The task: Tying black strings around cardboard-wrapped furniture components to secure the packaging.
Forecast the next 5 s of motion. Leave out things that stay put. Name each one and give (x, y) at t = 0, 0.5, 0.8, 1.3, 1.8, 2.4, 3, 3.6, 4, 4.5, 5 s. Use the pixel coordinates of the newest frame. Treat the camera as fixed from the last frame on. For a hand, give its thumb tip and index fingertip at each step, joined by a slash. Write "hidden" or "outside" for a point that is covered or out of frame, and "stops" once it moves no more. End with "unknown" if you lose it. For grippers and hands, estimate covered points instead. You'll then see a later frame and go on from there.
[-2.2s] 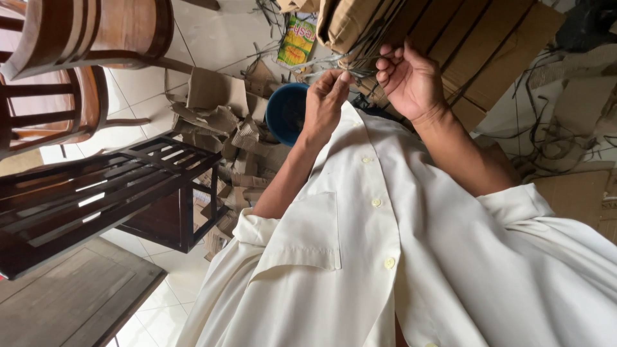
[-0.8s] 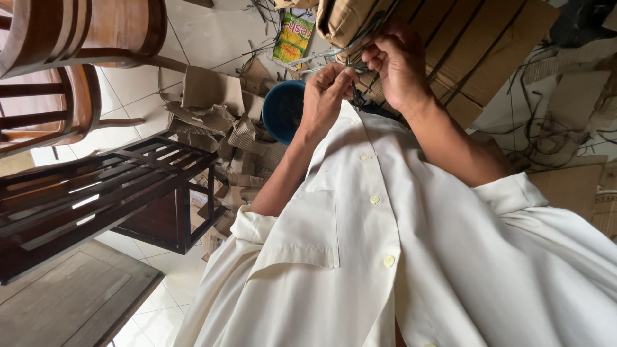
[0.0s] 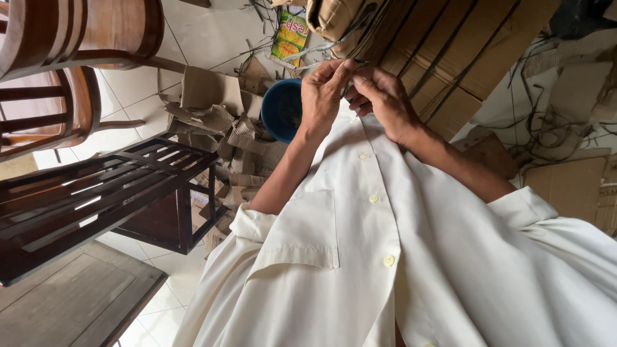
black plastic string: (355, 67) (350, 71) (353, 69) (353, 60) (344, 65) (354, 69) (392, 56) (347, 78) (323, 96) (337, 85) (342, 87)
left hand: (349, 64)/(354, 69) (345, 61)/(349, 73) (346, 61)/(348, 70) (338, 59)/(343, 71) (337, 60)/(336, 69) (346, 74)/(347, 77) (341, 87)/(334, 103) (328, 72)/(336, 79) (294, 74)/(300, 74) (254, 83)/(259, 84) (245, 95)/(239, 93)
right hand: (356, 78)/(349, 81) (359, 76)/(356, 80) (373, 62)/(355, 74) (381, 45)/(385, 25) (357, 58)/(348, 59) (371, 50)/(364, 58) (491, 11)/(493, 8) (357, 88)/(359, 68) (335, 103)/(341, 112) (410, 76)/(410, 90) (441, 62)/(440, 79)

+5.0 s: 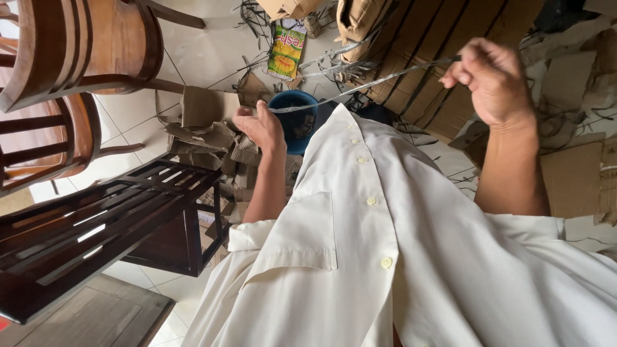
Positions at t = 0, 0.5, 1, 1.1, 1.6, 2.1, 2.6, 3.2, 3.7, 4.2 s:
black plastic string: (361, 88) (382, 76) (338, 70) (338, 69) (346, 67) (366, 98) (351, 76) outside outside outside
left hand: (259, 104)/(253, 104) (350, 83)/(353, 102) (313, 83)/(319, 101) (316, 82)/(320, 101) (310, 88)/(311, 96) (358, 95)/(361, 101) (345, 90)/(351, 104) (316, 64)/(325, 83) (328, 22)/(330, 48) (324, 24)/(331, 40)
right hand: (464, 53)/(463, 70) (416, 68)/(419, 84) (467, 47)/(467, 53) (450, 55)/(448, 50) (392, 62)/(394, 74) (373, 89)/(379, 103) (368, 82)/(356, 81) outside outside outside

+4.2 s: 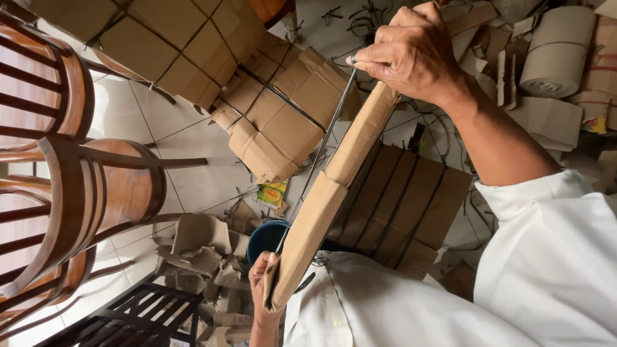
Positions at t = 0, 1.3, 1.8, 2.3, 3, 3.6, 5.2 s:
black plastic string: (319, 149) (314, 194) (332, 219) (309, 261) (308, 279) (306, 281) (326, 276)
left hand: (271, 260)/(278, 267) (277, 270)/(283, 275) (283, 277)/(290, 283) (289, 271)/(293, 274) (296, 277)/(301, 283) (296, 277)/(303, 285) (317, 267)/(322, 270)
right hand: (355, 60)/(359, 58) (404, 147)/(399, 145) (359, 201)/(349, 203) (325, 255)/(319, 257) (337, 272)/(331, 284) (344, 279)/(342, 288) (347, 274)/(340, 266)

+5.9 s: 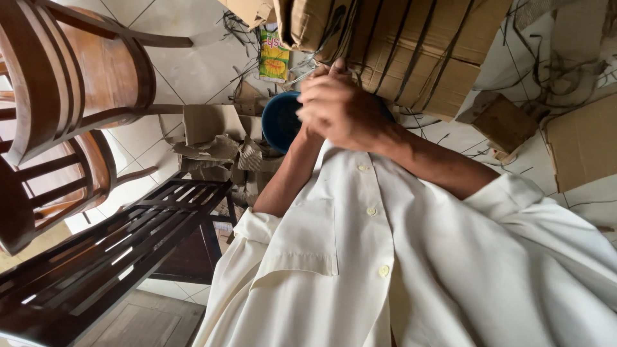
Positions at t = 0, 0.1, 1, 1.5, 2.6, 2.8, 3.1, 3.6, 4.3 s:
black plastic string: (339, 64) (336, 67) (352, 71) (345, 58) (330, 64) (331, 65) (337, 65) (349, 66) (350, 65)
left hand: (319, 101)/(305, 94) (342, 64)/(333, 82) (340, 64)/(335, 74) (338, 65)/(336, 76) (340, 66)/(337, 80) (339, 67)/(336, 81) (340, 69)/(334, 83) (340, 69)/(333, 83) (346, 71)/(338, 84)
right hand: (333, 88)/(324, 90) (346, 81)/(343, 73) (362, 73)/(360, 82) (350, 54)/(349, 66) (335, 64)/(334, 65) (334, 58)/(331, 61) (351, 51)/(353, 55) (359, 66)/(360, 62) (357, 51)/(362, 65)

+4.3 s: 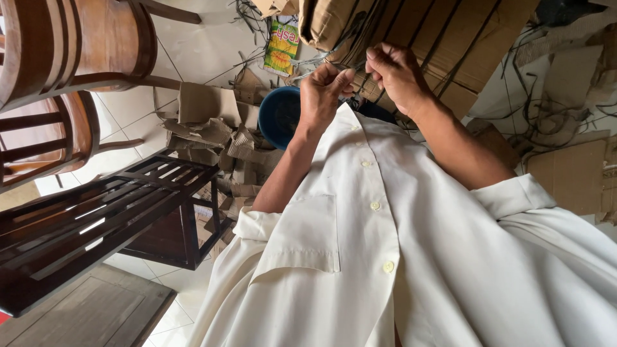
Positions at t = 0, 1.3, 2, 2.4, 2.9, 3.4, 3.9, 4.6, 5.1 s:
black plastic string: (358, 67) (336, 71) (344, 70) (342, 72) (328, 70) (323, 67) (332, 70) (335, 72) (327, 67)
left hand: (352, 72)/(343, 83) (327, 73)/(322, 81) (325, 76)/(323, 84) (321, 81)/(331, 76) (330, 81)/(334, 79) (332, 72)/(335, 77) (326, 69)/(328, 79) (328, 71)/(327, 80) (328, 76)/(332, 73)
right hand: (367, 55)/(369, 69) (352, 91)/(340, 96) (367, 75)/(368, 70) (362, 77)/(347, 64) (350, 92)/(329, 66) (348, 89)/(321, 63) (339, 73)/(340, 84) (349, 67)/(346, 66) (332, 68)/(331, 64)

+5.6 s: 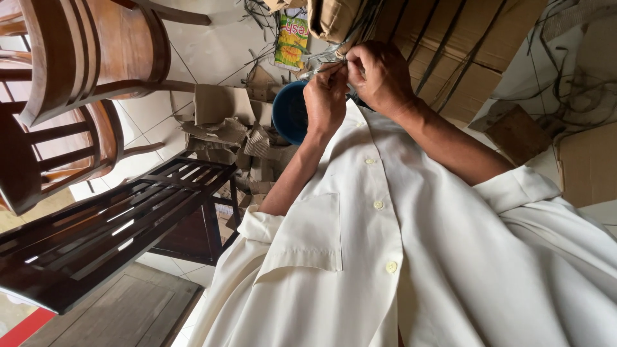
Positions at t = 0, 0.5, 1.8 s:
black plastic string: (341, 60) (352, 54) (245, 28)
left hand: (344, 68)/(349, 69) (332, 73)/(335, 67) (422, 183)/(432, 157)
right hand: (353, 63)/(352, 61) (375, 39)/(380, 49) (462, 154)/(447, 146)

